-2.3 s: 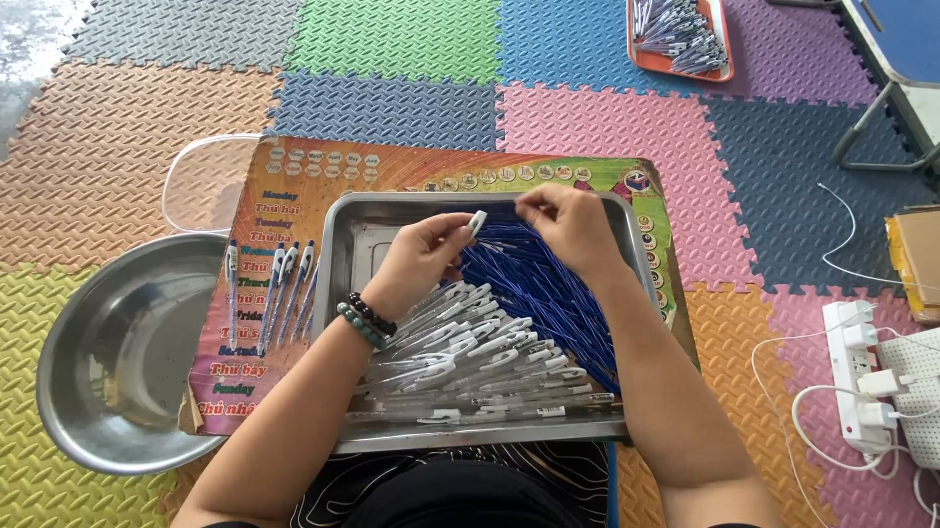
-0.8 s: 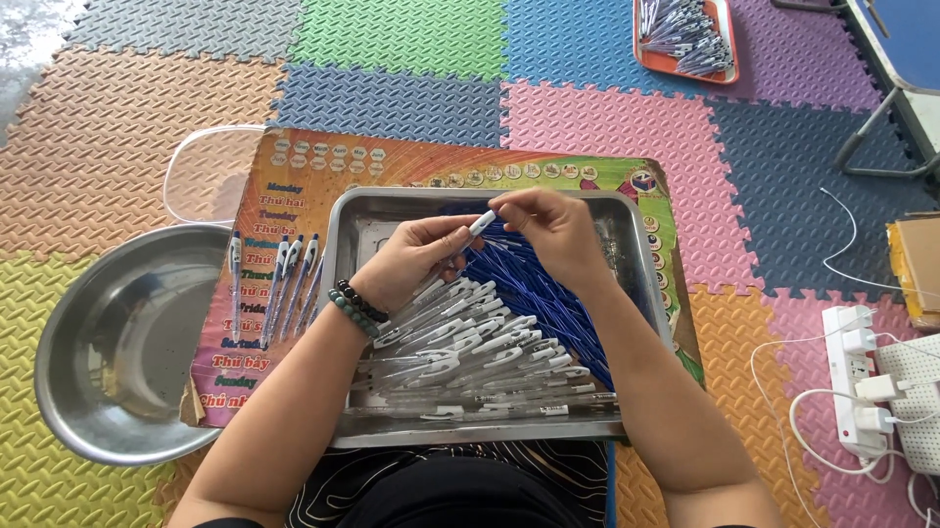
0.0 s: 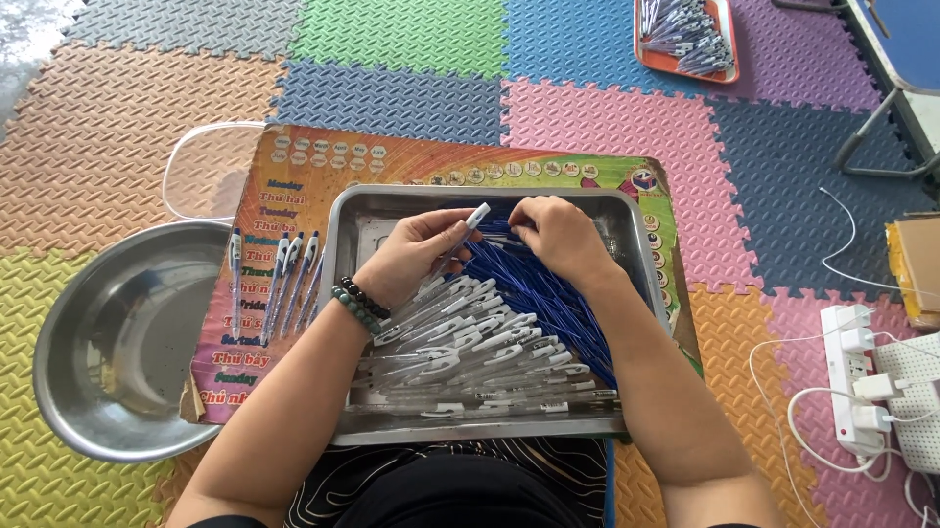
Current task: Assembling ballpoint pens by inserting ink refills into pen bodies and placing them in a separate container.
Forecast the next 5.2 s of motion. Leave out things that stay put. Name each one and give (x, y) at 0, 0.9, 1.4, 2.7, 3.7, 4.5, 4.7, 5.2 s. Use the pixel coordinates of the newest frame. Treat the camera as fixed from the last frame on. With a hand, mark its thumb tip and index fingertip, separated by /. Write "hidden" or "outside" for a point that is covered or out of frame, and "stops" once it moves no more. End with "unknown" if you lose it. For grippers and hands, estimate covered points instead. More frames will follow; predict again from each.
blue pen plunger: hidden (530, 191) (515, 196) (511, 212) (503, 219) (493, 210) (491, 208) (485, 204)
left hand: (460, 224)/(473, 209) (467, 234)/(479, 216) (470, 238)/(482, 217) (469, 239)/(482, 221) (468, 236)/(481, 219) (472, 243)/(485, 225) (472, 243)/(485, 227) (457, 228)/(466, 209)
right hand: (518, 232)/(518, 226) (532, 188)/(538, 165) (521, 188)/(532, 173) (520, 194)/(526, 200) (505, 209)/(506, 225) (506, 209)/(518, 239) (506, 206)/(519, 238) (585, 220)/(585, 221)

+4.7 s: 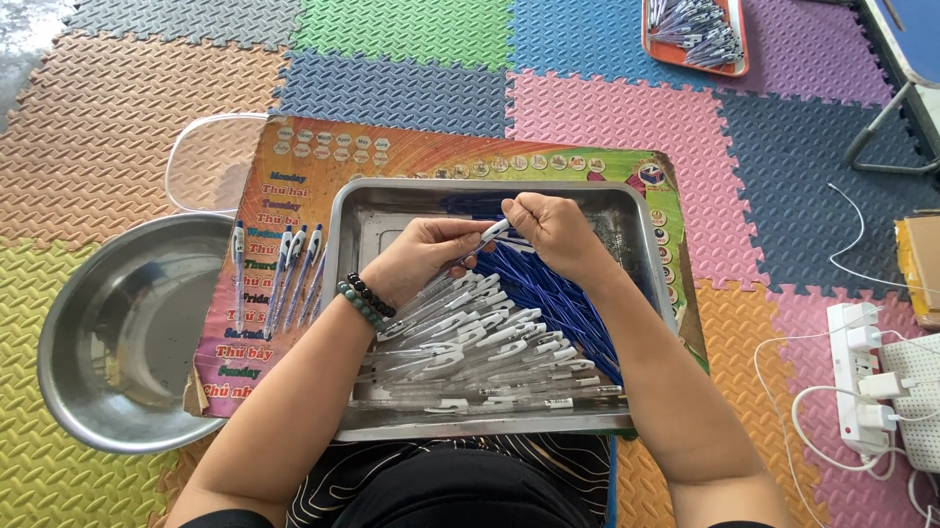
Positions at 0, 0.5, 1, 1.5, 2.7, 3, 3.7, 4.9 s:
clear pen body with white clip: (473, 249) (456, 235) (274, 234) hidden hidden hidden hidden hidden
clear pen body with white clip: hidden hidden hidden hidden (471, 218) (485, 235) (482, 239) (463, 230)
left hand: (474, 239)/(488, 223) (460, 224)/(469, 205) (273, 227)/(270, 211) (311, 226)/(301, 198) (473, 195)/(470, 185) (489, 222)/(497, 203) (483, 226)/(493, 207) (469, 214)/(475, 195)
right hand: (509, 202)/(521, 235) (589, 216)/(588, 218) (589, 237)/(583, 237) (580, 223)/(577, 220) (516, 203)/(523, 190) (524, 185)/(533, 167) (521, 189)/(534, 181) (542, 251)/(540, 244)

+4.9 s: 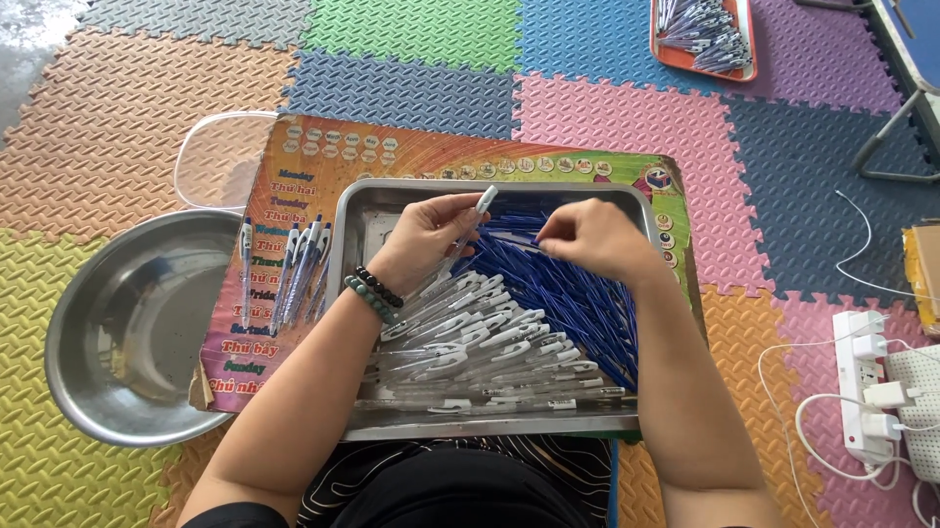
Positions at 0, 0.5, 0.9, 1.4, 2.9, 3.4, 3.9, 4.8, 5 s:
blue ink refill: (540, 246) (561, 178) (545, 187) (541, 193) hidden hidden hidden hidden hidden
blue pen plunger: hidden hidden hidden hidden (538, 186) (528, 195) (527, 200) stops
left hand: (473, 213)/(480, 194) (478, 221)/(487, 205) (483, 226)/(494, 211) stops
right hand: (545, 251)/(543, 244) (608, 148)/(604, 155) (586, 158)/(587, 163) (574, 159)/(586, 159) (545, 177)/(558, 160) (530, 183)/(545, 170) (542, 176)/(550, 181) (540, 191)/(538, 183) (536, 189)/(539, 191)

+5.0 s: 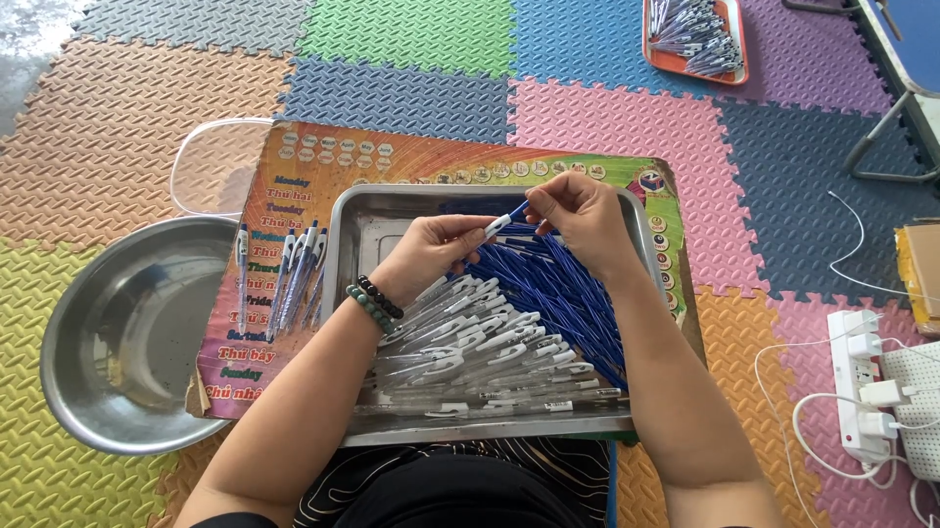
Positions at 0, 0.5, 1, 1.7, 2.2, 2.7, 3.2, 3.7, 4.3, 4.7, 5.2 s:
clear pen body with white clip: (473, 242) (472, 240) (473, 243) (471, 246) (473, 249) (475, 249) (393, 225) (289, 238) hidden hidden hidden
left hand: (480, 234)/(490, 218) (479, 233)/(488, 216) (480, 236)/(489, 221) (477, 233)/(488, 224) (480, 240)/(490, 231) (479, 239)/(490, 231) (404, 221)/(405, 188) (297, 222)/(290, 214) (383, 219)/(385, 209) (418, 257)/(420, 260) (465, 224)/(470, 197)
right hand: (530, 192)/(532, 194) (534, 192)/(536, 198) (523, 199)/(529, 213) (511, 214)/(513, 220) (513, 213)/(522, 245) (513, 212)/(525, 252) (569, 190)/(576, 195) (592, 213)/(592, 211) (597, 214)/(584, 216) (601, 214)/(590, 221) (567, 224)/(566, 210)

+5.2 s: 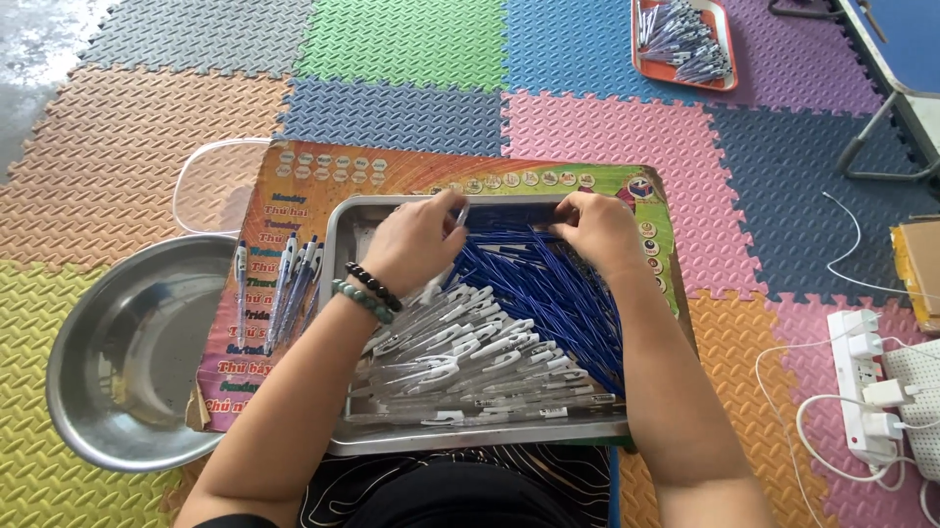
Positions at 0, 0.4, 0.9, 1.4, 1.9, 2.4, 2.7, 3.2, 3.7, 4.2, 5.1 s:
clear pen body with white clip: (451, 242) (480, 250) (471, 264) (471, 268) (472, 266) (462, 230) (452, 230) (449, 225) (473, 240) (476, 237) (459, 232)
left hand: (458, 235)/(463, 208) (460, 226)/(447, 216) (460, 266)/(455, 249) (458, 277)/(453, 262) (459, 274)/(459, 258) (458, 246)/(465, 220) (447, 243)/(457, 225) (446, 241)/(455, 217) (464, 255)/(479, 224) (465, 256)/(479, 226) (459, 240)/(472, 209)
right hand: (561, 231)/(559, 217) (547, 240)/(544, 230) (540, 243)/(539, 231) (537, 243)/(536, 233) (535, 242)/(536, 232) (538, 244)/(537, 232) (538, 243)/(538, 232) (545, 239)/(551, 225) (530, 194)/(534, 182) (510, 207)/(515, 195) (535, 224)/(532, 219)

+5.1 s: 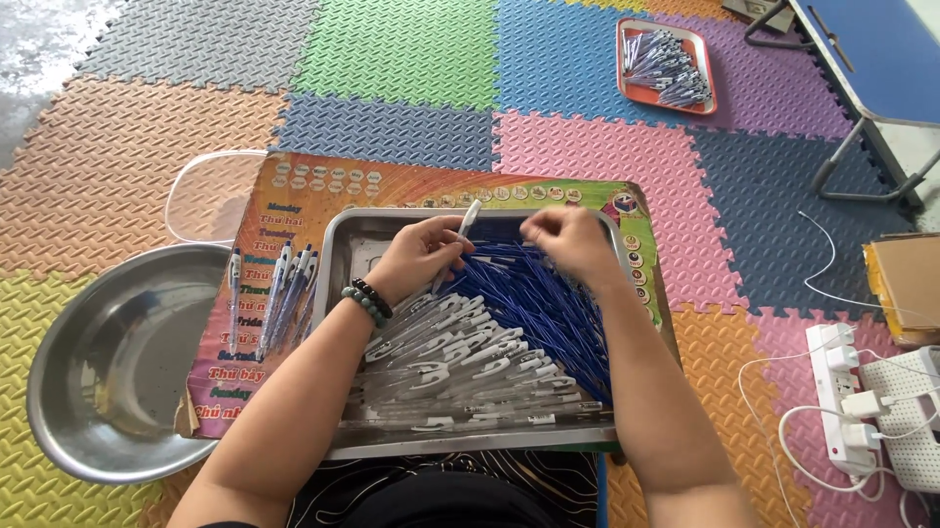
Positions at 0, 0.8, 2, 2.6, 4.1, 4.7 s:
blue ink refill: hidden (533, 208) (452, 260) hidden hidden hidden
left hand: (456, 249)/(469, 219) (462, 262)/(478, 239) (450, 236)/(461, 211) (463, 251)/(472, 217) (470, 256)/(481, 232) (468, 253)/(480, 231)
right hand: (531, 234)/(527, 230) (580, 177)/(581, 175) (513, 245)/(513, 247) (509, 216)/(516, 198) (524, 201)/(529, 194) (515, 208)/(522, 205)

